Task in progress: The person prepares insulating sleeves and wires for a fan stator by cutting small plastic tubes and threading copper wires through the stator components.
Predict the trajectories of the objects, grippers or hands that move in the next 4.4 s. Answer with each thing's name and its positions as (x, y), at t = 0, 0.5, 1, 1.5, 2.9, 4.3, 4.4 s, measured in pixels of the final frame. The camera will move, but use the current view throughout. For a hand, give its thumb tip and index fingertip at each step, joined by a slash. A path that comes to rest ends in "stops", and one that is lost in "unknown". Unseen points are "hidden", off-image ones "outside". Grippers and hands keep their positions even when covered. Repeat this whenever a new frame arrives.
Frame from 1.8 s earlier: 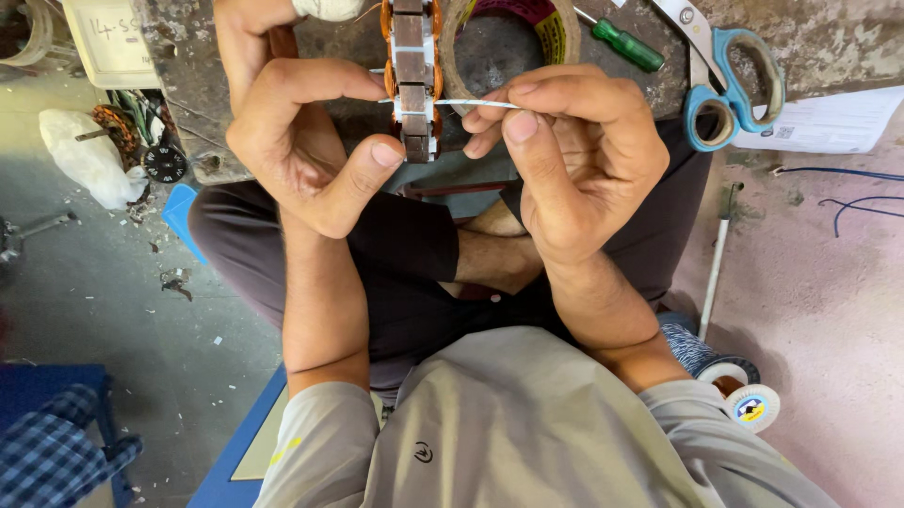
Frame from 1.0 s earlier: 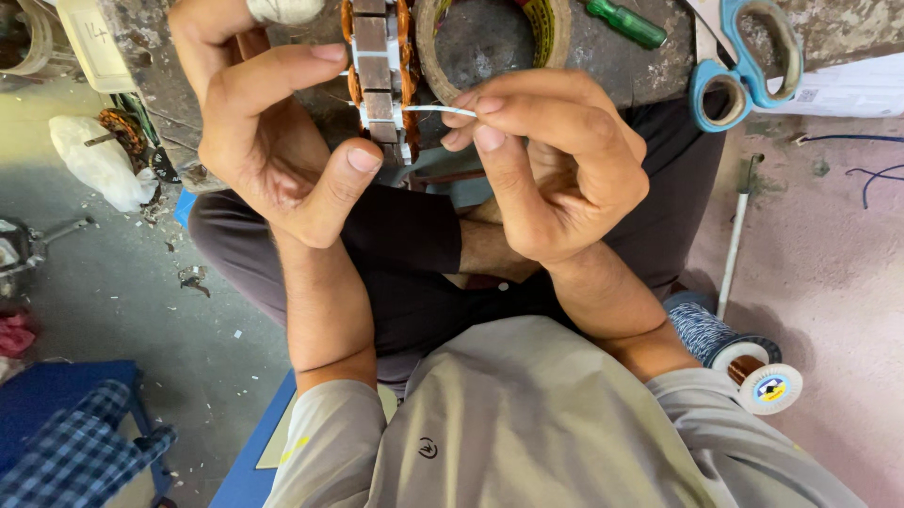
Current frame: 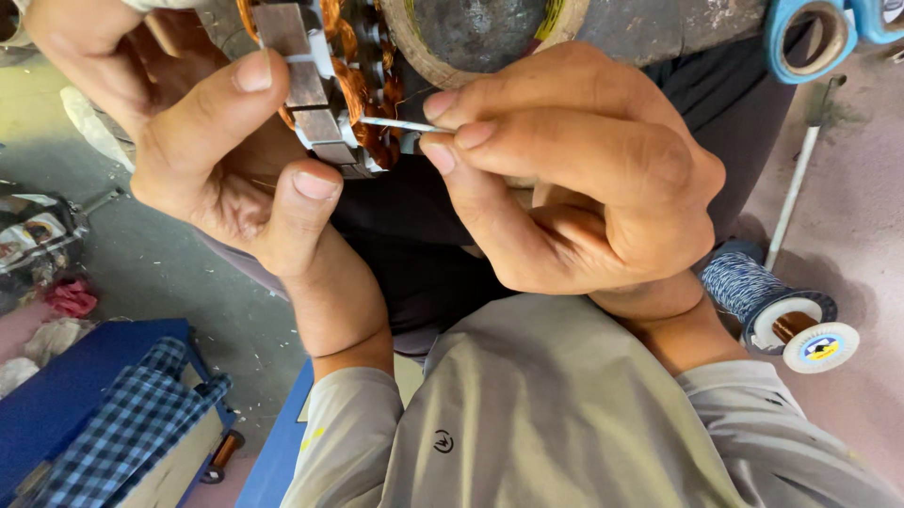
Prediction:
copper-wound fan stator: (325, 85) (328, 80) (336, 76) (338, 94) (321, 122) (268, 115) (279, 110)
thin white insulating sleeve: (407, 126) (397, 117) (421, 97) (493, 66) outside (757, 503) (757, 503)
green-handled screwdriver: outside outside outside outside hidden (707, 176) (521, 232)
left hand: (341, 184)/(264, 93) (353, 180)/(272, 89) (360, 181)/(302, 79) (371, 180)/(304, 82) (384, 216)/(308, 146) (198, 178)/(108, 100) (213, 173)/(123, 97)
right hand: (428, 123)/(498, 115) (414, 111)/(467, 119) (398, 106)/(424, 80) (399, 121)/(420, 92) (551, 88)/(603, 35) (622, 178)/(665, 119) (566, 248)/(592, 189)

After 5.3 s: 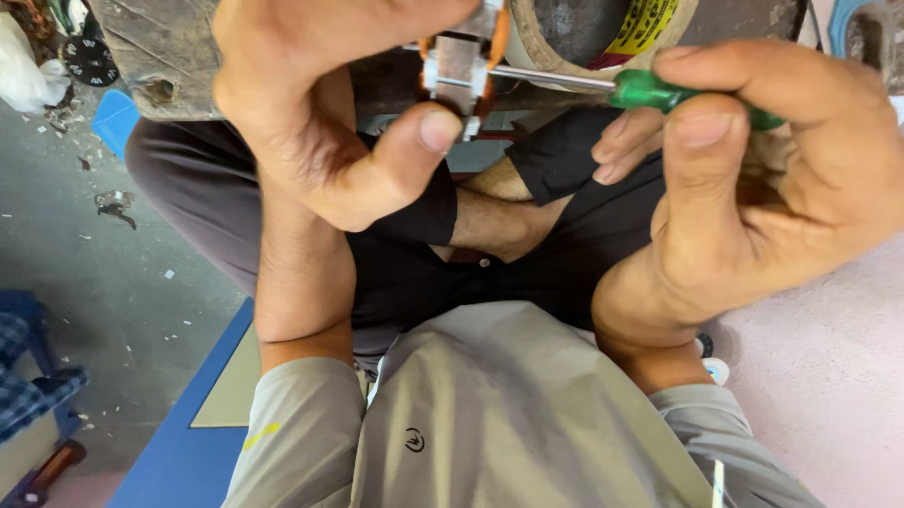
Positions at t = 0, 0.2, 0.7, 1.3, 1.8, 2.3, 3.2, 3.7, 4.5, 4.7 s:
copper-wound fan stator: (459, 59) (508, 78) (486, 86) (500, 74) (498, 32) (503, 24) (507, 21) (513, 27) (517, 45) (512, 51)
thin white insulating sleeve: (719, 484) (719, 484) (719, 484) (719, 484) outside (679, 390) (543, 75) (541, 82) (479, 85) (468, 97)
green-handled screwdriver: (638, 89) (693, 79) (722, 90) outside (718, 4) stops
left hand: (441, 95)/(423, 1) (485, 105)/(504, 5) (498, 146)/(528, 79) (502, 133)/(532, 31) (491, 116)/outside (482, 115)/outside (486, 122)/outside (489, 126)/outside (496, 129)/(485, 7) (490, 130)/(479, 7)
right hand: (720, 139)/(729, 92) (748, 113)/(736, 77) (795, 109)/(773, 77) outside outside (862, 350)/(832, 321) (596, 92)/(628, 67) (562, 97)/(594, 67) (533, 99)/(566, 66) (566, 83)/(629, 13)

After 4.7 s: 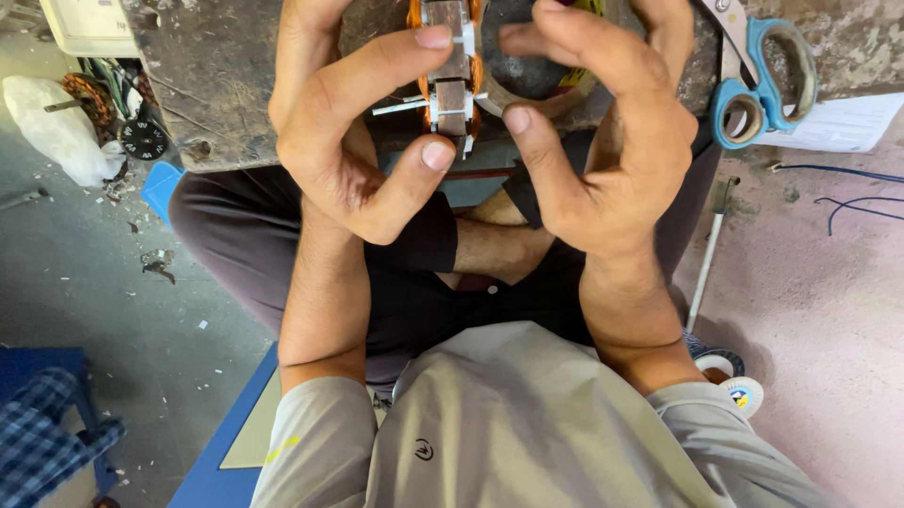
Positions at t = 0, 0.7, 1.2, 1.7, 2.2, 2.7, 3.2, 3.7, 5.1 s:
copper-wound fan stator: (448, 73) (434, 105) (434, 105) (434, 105) (434, 105) (434, 105) (441, 86) (448, 83) (450, 101)
thin white insulating sleeve: (421, 104) (421, 104) (421, 104) (421, 104) (421, 104) (421, 104) (421, 104) (421, 104) (425, 141)
thin copper wire piece: hidden (530, 199) (517, 213) (504, 227) (479, 193) (452, 191) (508, 64) (514, 75) (492, 126)
left hand: (448, 143)/(422, 44) (543, 268)/(592, 308) (538, 260)/(527, 270) (512, 238)/(480, 226) (477, 193)/(448, 186) (417, 172)/(396, 174) (483, 120)/(388, 48) (470, 129)/(396, 32) (427, 149)/(379, 131)
right hand: (509, 98)/(542, 35) (561, 210)/(602, 185) (527, 223)/(523, 204) (514, 241)/(533, 209) (485, 195)/(510, 166) (476, 186)/(500, 166) (550, 68)/(558, 69) (554, 79)/(565, 76) (502, 123)/(535, 85)

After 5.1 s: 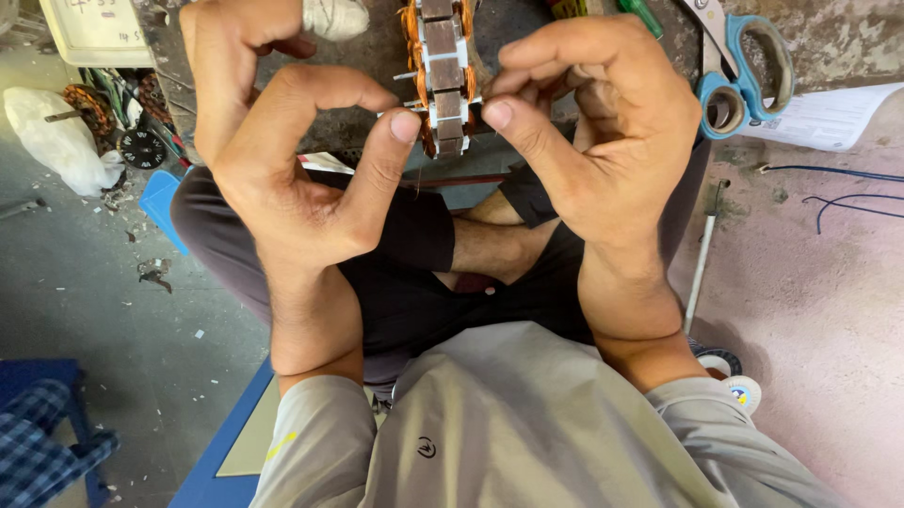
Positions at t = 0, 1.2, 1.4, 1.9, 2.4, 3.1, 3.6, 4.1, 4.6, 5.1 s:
copper-wound fan stator: (442, 73) (451, 72) (451, 72) (457, 61) (449, 61) (452, 57) (448, 57) (445, 57) (454, 67) (449, 45)
thin white insulating sleeve: (418, 107) (413, 100) (413, 100) (413, 100) (413, 100) (413, 95) (412, 96) (407, 91) (412, 96) hidden
thin copper wire piece: (483, 99) (488, 91) (487, 89) (347, 99) (213, 88) hidden hidden hidden hidden hidden
left hand: (421, 119)/(374, 101) (401, 138)/(372, 106) (395, 137)/(368, 111) (316, 106)/(280, 102) (352, 143)/(282, 99) (395, 101)/(375, 107) (394, 95)/(370, 108) (381, 109)/(331, 133) (371, 114)/(360, 86) (352, 131)/(342, 120)
right hand: (493, 96)/(524, 56) (513, 91)/(519, 84) (504, 90)/(525, 70) (443, 146)/(524, 62) (443, 142)/(505, 76) (445, 146)/(512, 74) (442, 148)/(508, 77) (439, 144)/(500, 73) (443, 142)/(530, 70) (420, 113)/(405, 92)

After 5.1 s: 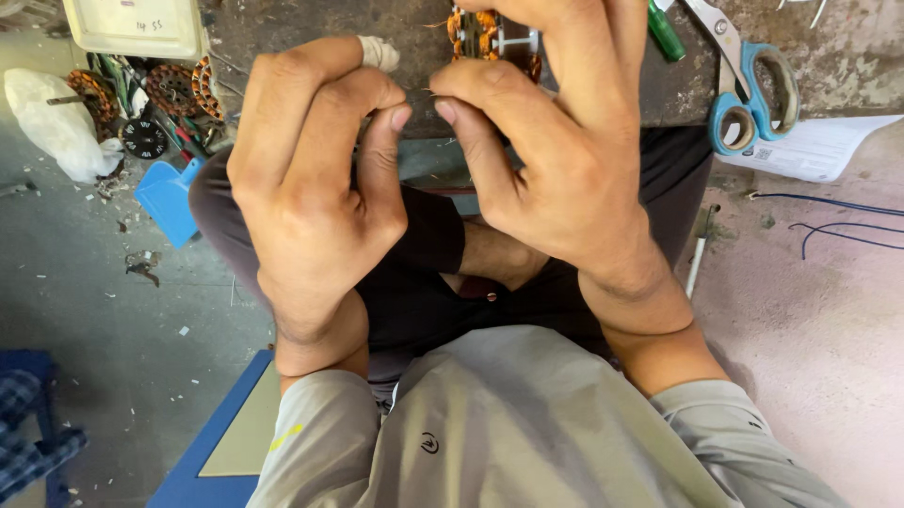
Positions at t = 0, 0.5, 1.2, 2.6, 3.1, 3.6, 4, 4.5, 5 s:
copper-wound fan stator: (497, 40) (501, 47) (495, 82) (519, 34) (507, 59) stops
thin white insulating sleeve: hidden hidden (455, 91) (470, 22) stops
thin copper lead wire: (421, 90) (423, 96) hidden (461, 66) hidden hidden hidden (497, 160) (496, 150)
left hand: (392, 117)/(388, 104) (399, 112)/(391, 91) (420, 120)/(417, 83) (462, 95)/(431, 97) (413, 161)/(361, 150) (497, 147)/(474, 100) (507, 153)/(493, 129) (493, 135)/(490, 134) (470, 122)/(467, 124)
right hand: (461, 104)/(453, 80) (456, 100)/(465, 89) (541, 76)/(506, 24) (533, 87)/(579, 18) (463, 132)/(448, 96) (474, 147)/(501, 122) (498, 155)/(523, 131) (507, 156)/(534, 127) (573, 148)/(612, 107)

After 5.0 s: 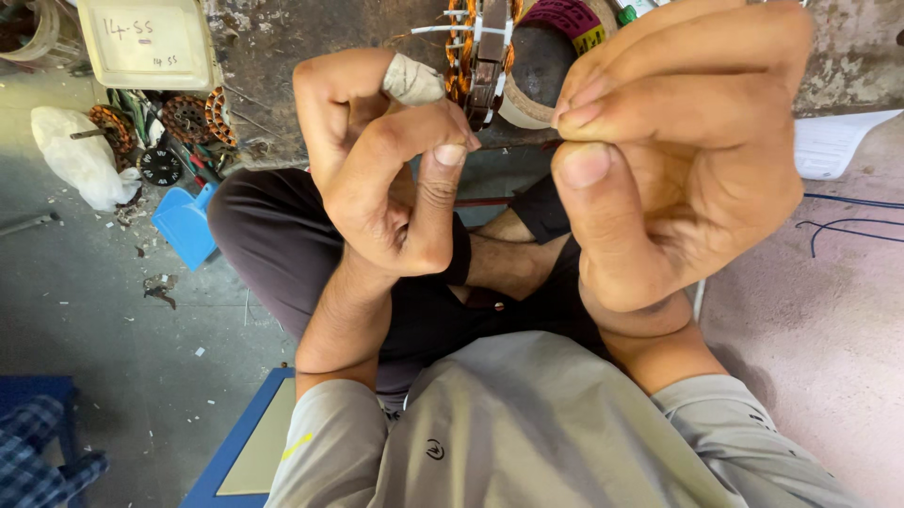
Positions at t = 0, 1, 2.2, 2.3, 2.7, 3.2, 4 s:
copper-wound fan stator: (483, 59) (483, 59) (483, 59) (483, 59) (487, 77) (486, 74) (497, 63)
thin copper lead wire: (479, 152) (478, 136) (442, 84) (447, 80) (445, 95) (447, 77) (471, 71)
left hand: (454, 127)/(452, 129) (458, 124)/(451, 120) (428, 67)/(413, 72) (434, 61)/(419, 65) (430, 74)/(417, 78) (427, 61)/(420, 67) (473, 84)/(447, 61)
right hand: (545, 144)/(579, 104) (491, 133)/(516, 115) (559, 83)/(580, 71) (548, 88)/(575, 66) (508, 91)/(566, 56) (515, 86)/(576, 54) (525, 71)/(541, 60)

